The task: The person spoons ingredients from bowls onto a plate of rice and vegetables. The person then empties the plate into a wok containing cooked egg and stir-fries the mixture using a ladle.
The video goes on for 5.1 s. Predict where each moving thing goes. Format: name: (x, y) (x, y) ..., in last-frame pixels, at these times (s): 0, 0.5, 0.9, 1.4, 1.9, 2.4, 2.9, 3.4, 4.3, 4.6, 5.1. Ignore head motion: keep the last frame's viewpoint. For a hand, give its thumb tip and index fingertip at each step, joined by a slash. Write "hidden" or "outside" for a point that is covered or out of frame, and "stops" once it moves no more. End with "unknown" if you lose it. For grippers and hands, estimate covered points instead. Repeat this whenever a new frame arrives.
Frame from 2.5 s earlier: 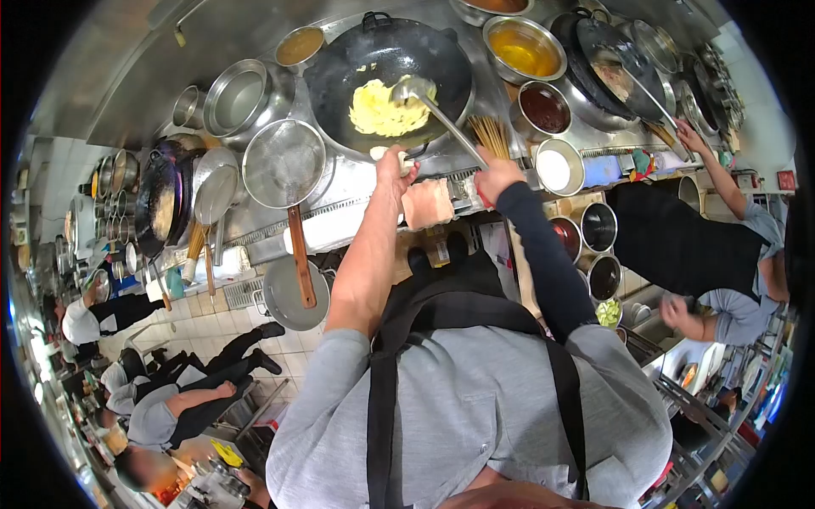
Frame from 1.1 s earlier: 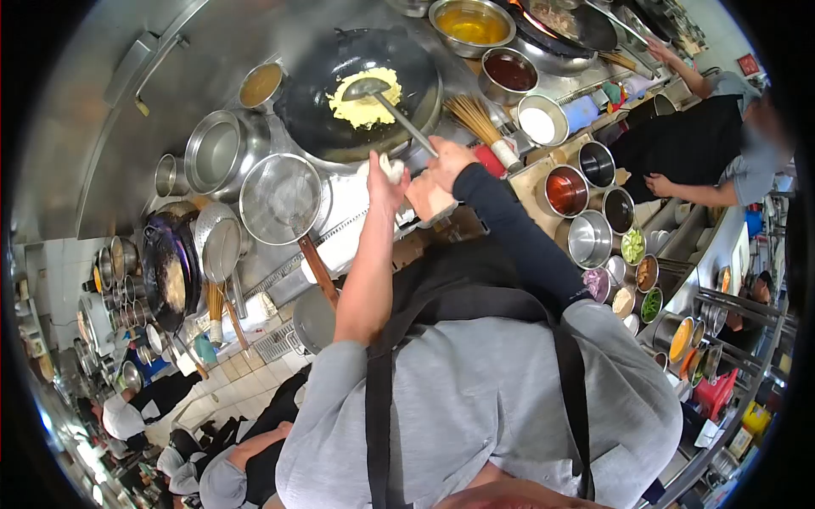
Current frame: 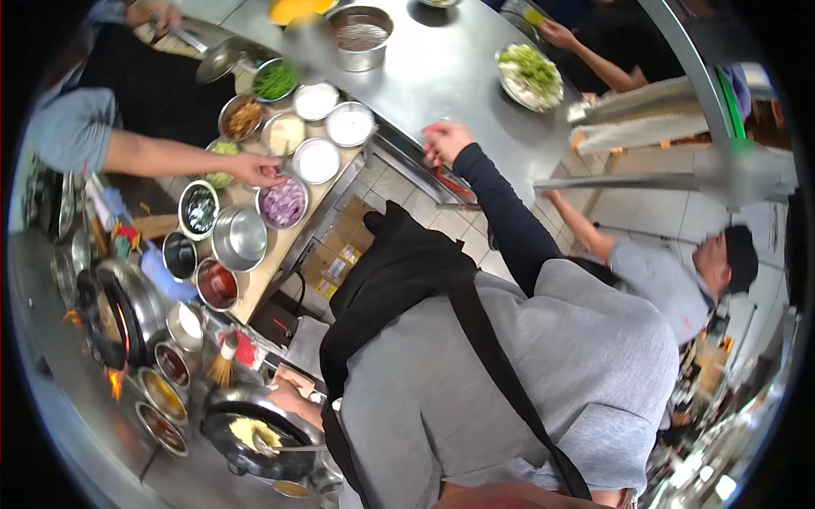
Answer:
long metal ladle: (290, 448) (290, 448) (290, 448) (290, 448) (290, 448) (306, 478) (367, 476) (352, 471) (341, 467) (341, 467) hidden
round metal plate: (530, 78) (530, 78) (471, 81) (415, 78) stops
left hand: (277, 374)/(274, 394) (324, 306)/(323, 306) (352, 334)/(354, 332) (363, 340)/(366, 342) (359, 449)/(352, 431) (340, 456)/(341, 456) (377, 443)/(382, 442) (353, 429)/(356, 431) (337, 410)/(350, 418) (321, 414)/(332, 419) (310, 330)/(315, 332)
right hand: (426, 135)/(421, 135) (520, 100)/(518, 103) (471, 116)/(468, 117) (415, 123)/(413, 130) (324, 247)/(324, 247) (309, 319)/(308, 315) (320, 325)/(320, 322) (364, 243)/(365, 239) (346, 225)/(348, 226) (368, 163)/(370, 166) (351, 111)/(355, 109)

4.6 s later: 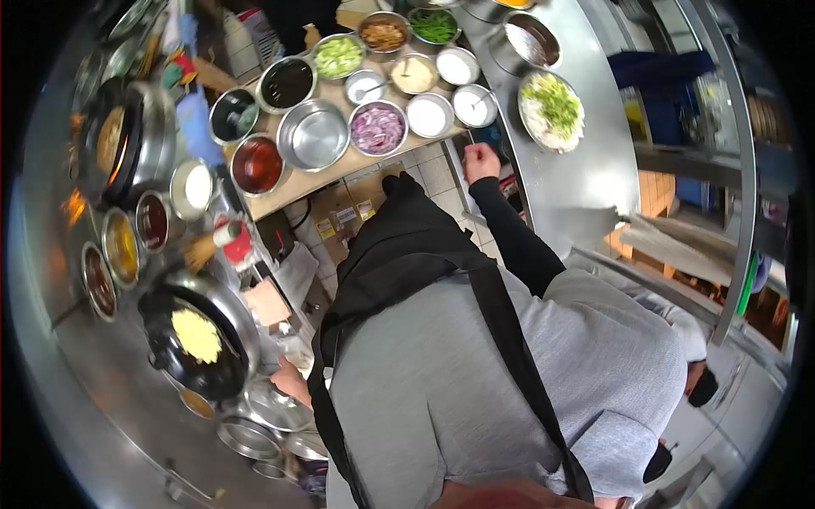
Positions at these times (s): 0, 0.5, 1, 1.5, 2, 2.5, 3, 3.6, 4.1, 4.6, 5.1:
small metal spoon: (481, 102) (484, 102) (471, 104) (474, 117) (481, 125) (611, 141) (466, 67) (474, 75) (595, 133) (429, 77) (425, 82)
left hand: (281, 347)/(286, 356) (312, 261)/(313, 265) (304, 263)/(305, 264) (300, 260)/(301, 262) (300, 253)/(299, 255) (303, 242)/(301, 244) (297, 255)/(298, 255) (300, 259)/(300, 260) (313, 236)/(313, 238) (307, 257)/(309, 258) (307, 281)/(307, 282)
right hand: (468, 148)/(466, 151) (490, 100)/(491, 100) (478, 105)/(476, 103) (484, 116)/(480, 117) (502, 133)/(495, 130) (614, 142)/(612, 139) (469, 71)/(465, 68) (498, 85)/(489, 79) (605, 140)/(599, 136) (436, 74)/(430, 70) (445, 74)/(436, 74)

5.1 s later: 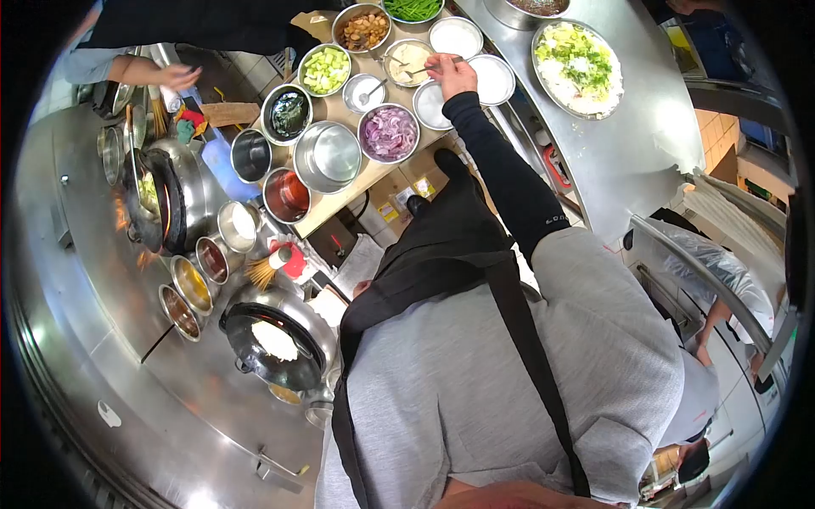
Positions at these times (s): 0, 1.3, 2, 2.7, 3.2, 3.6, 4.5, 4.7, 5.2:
long metal ladle: hidden hidden hidden (374, 381) (374, 381) (374, 381) (374, 381) (388, 370) (263, 443)
round metal plate: (577, 69) (577, 69) (591, 95) (259, 354) (259, 382) (237, 359) (545, 194) hidden hidden
small metal spoon: (423, 70) (486, 78) (486, 78) hidden hidden hidden hidden hidden hidden
peach folded cloth: (329, 305) (329, 305) (329, 305) (329, 305) (329, 305) (327, 305) (341, 355) (364, 402) (385, 421)
left hand: (368, 278)/(369, 278) (374, 242)/(374, 243) (384, 254)/(385, 254) (372, 353)/(371, 345) (385, 379)/(384, 371) (345, 335)/(333, 331) (335, 394)/(328, 385) (358, 429)/(351, 422) (376, 444)/(373, 440)
right hand: (443, 55)/(434, 56) (550, 120)/(548, 120) (583, 137)/(581, 135) (276, 322)/(280, 321) (246, 353)/(230, 351) (252, 325)/(242, 313) (426, 252)/(430, 246) (399, 356)/(408, 347) (284, 448)/(279, 438)

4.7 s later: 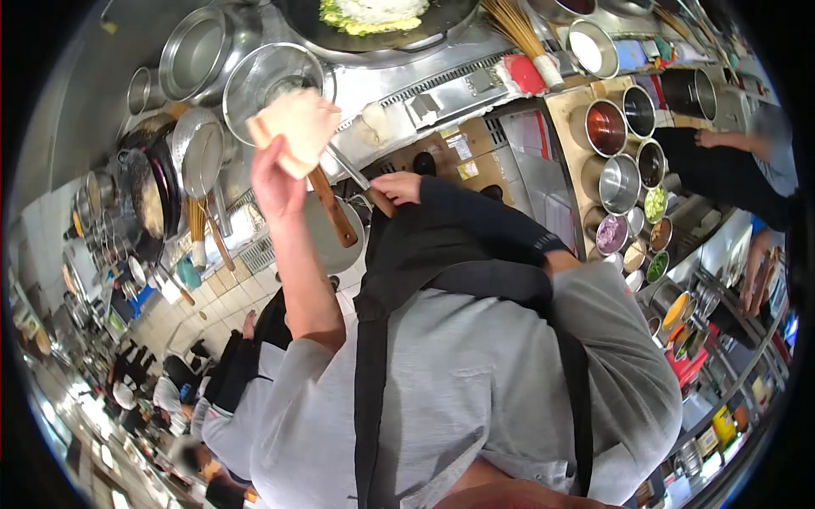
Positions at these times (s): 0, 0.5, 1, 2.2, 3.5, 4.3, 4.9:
black wok: (376, 15) (376, 15) outside outside outside outside outside
long metal ladle: (346, 165) outside outside (426, 28) (428, 32) outside outside
peach folded cloth: (295, 130) (250, 169) (431, 47) (428, 52) (427, 52) (429, 51) (427, 42)
left hand: (275, 141)/(277, 120) (227, 178)/(222, 162) (442, 52)/(443, 33) (434, 57)/(440, 33) (434, 56)/(439, 34) (441, 34)/(431, 38) (445, 36)/(437, 39)
right hand: (376, 185)/(378, 192) (543, 71)/(499, 25) (535, 19)/outside (498, 127)/(502, 122) (505, 126)/(509, 123) (521, 48)/(515, 23) (503, 39)/(494, 15)

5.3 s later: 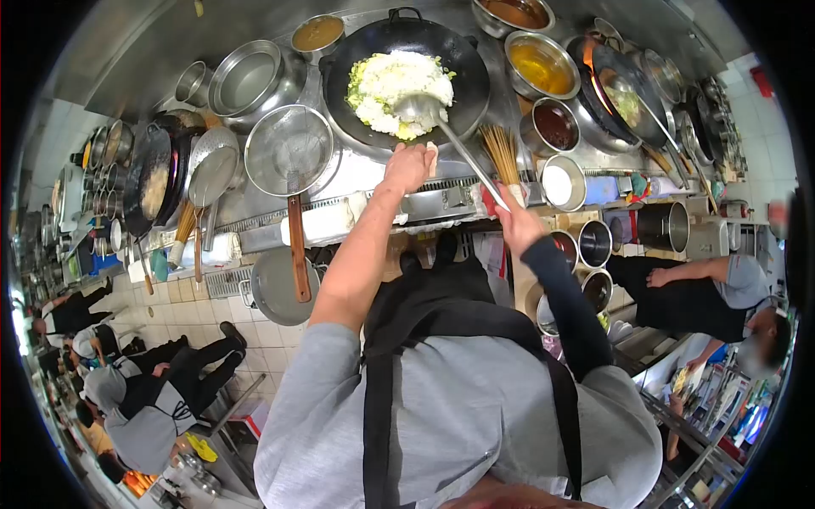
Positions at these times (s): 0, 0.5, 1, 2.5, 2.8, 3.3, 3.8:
black wok: (405, 84) (406, 94) (408, 130) (408, 90) (411, 89) (413, 87) (412, 94)
long metal ladle: (460, 146) (452, 137) (447, 151) (470, 125) (459, 101) (429, 113) (449, 146)
peach folded cloth: (424, 158) (426, 160) (425, 216) (424, 159) stops
left hand: (432, 153)/(424, 160) (435, 155)/(425, 164) (436, 212)/(427, 216) (433, 154)/(423, 159) stops
right hand: (499, 202)/(498, 181) (497, 208)/(498, 201) (484, 218)/(487, 208) (492, 179)/(495, 153) (464, 146)/(473, 132) (469, 173)/(469, 147) (485, 200)/(485, 172)

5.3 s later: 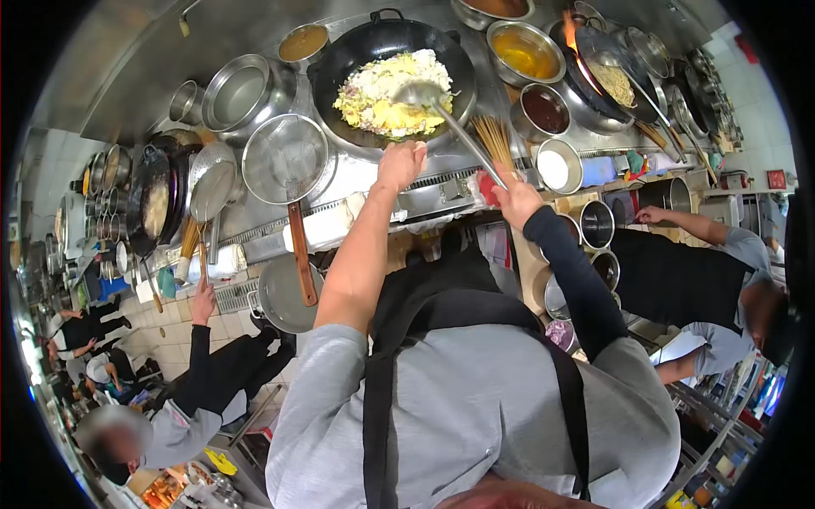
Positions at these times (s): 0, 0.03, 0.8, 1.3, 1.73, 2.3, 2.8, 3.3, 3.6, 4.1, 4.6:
black wok: (393, 83) (393, 84) (399, 108) (394, 90) (389, 76) (389, 76) (389, 76) (393, 80) (386, 97) (398, 143) (389, 119)
long metal ladle: (458, 130) (460, 136) (440, 147) (455, 129) (427, 89) (391, 45) (414, 56) (434, 38) (413, 82) (422, 70) (435, 78)
peach folded cloth: (416, 154) (417, 154) (432, 179) (423, 160) (414, 156) (414, 156) (414, 156) (425, 151) (426, 156) (440, 218) (426, 188)
left hand: (425, 144)/(415, 149) (425, 146)/(415, 150) (439, 177)/(429, 179) (432, 155)/(422, 159) unknown
right hand: (496, 189)/(500, 163) (492, 181)/(496, 156) (486, 190)/(482, 177) (534, 143)/(501, 136) unknown

